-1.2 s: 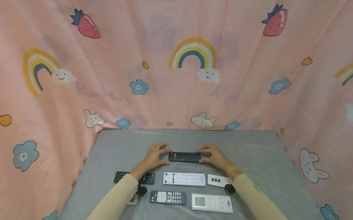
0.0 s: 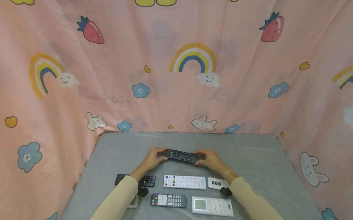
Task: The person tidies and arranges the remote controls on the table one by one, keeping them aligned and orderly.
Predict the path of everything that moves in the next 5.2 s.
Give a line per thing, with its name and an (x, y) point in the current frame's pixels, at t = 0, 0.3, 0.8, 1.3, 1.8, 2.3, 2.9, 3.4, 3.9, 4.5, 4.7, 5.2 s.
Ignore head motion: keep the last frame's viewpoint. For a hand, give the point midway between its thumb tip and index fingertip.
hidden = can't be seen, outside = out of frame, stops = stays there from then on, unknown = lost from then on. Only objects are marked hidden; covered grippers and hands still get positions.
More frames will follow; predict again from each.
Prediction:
short black remote: (181, 156) (177, 154) (169, 151) (161, 150) (155, 149) (150, 149) stops
left hand: (173, 153) (168, 150) (161, 146) (155, 143) (152, 139) (150, 137) (151, 136) (151, 137) (152, 138) (151, 137) (149, 136) (136, 158)
right hand: (199, 158) (195, 156) (185, 156) (175, 156) (165, 157) (158, 157) (156, 157) (157, 157) (157, 158) (158, 156) (159, 154) (157, 173)

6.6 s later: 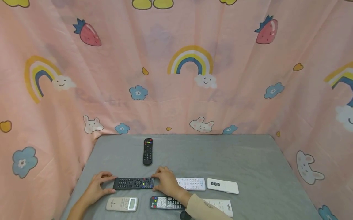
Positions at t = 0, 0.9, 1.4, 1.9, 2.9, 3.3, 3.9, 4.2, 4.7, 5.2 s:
long black remote: (134, 183) (145, 168) (156, 160) (162, 156) (162, 155) stops
left hand: (122, 183) (133, 174) (146, 168) (154, 165) (161, 165) (162, 165) (162, 163) stops
right hand: (156, 182) (168, 161) (177, 151) (179, 145) (173, 142) (172, 141) (170, 141) stops

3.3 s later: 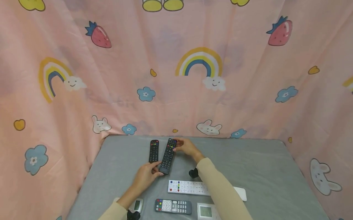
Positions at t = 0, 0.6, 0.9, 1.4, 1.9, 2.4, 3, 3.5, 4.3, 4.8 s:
left hand: (168, 167) (168, 165) (169, 166) (169, 164) (170, 164) (169, 164) (169, 163) (167, 164) (176, 182) (177, 184)
right hand: (178, 144) (176, 143) (175, 142) (175, 141) (175, 141) (175, 141) (175, 141) (177, 139) (201, 163) (211, 185)

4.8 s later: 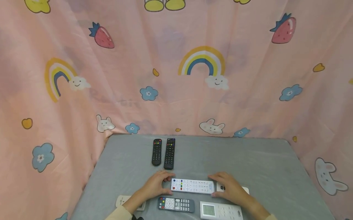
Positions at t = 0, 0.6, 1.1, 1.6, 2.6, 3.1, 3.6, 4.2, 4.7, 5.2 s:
long white remote with colored buttons: (192, 186) (192, 186) (193, 179) (193, 171) (190, 164) (187, 160) (184, 156) stops
left hand: (179, 183) (180, 185) (179, 175) (180, 163) (184, 148) (184, 143) (185, 139) stops
right hand: (214, 184) (214, 187) (216, 182) (214, 178) (203, 175) (197, 170) (191, 166) (189, 165) stops

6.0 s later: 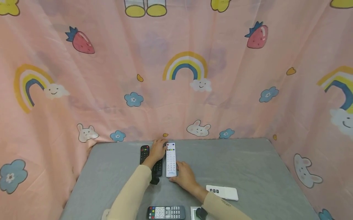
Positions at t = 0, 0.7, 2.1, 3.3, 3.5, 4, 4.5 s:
white air conditioner remote with screen: (195, 214) (195, 214) outside (213, 204) (210, 201) (203, 199) (198, 198)
left hand: (173, 143) (163, 160) (198, 212) (193, 188) (190, 183) (188, 180) (185, 176)
right hand: (178, 169) (188, 175) (230, 211) (227, 199) (224, 197) (221, 195) (215, 195)

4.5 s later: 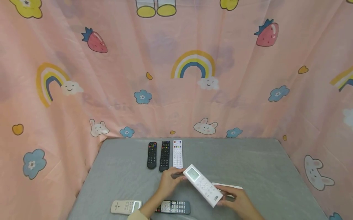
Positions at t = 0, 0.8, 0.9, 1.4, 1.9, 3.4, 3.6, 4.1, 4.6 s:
white air conditioner remote with screen: (203, 185) (197, 175) (196, 171) (193, 161) (192, 157) stops
left hand: (191, 173) (191, 160) (190, 157) (189, 147) (191, 143) (190, 145) (190, 145) (192, 143) (183, 167)
right hand: (220, 192) (209, 183) (208, 180) (203, 169) (201, 165) (198, 166) (198, 166) (198, 166) (197, 185)

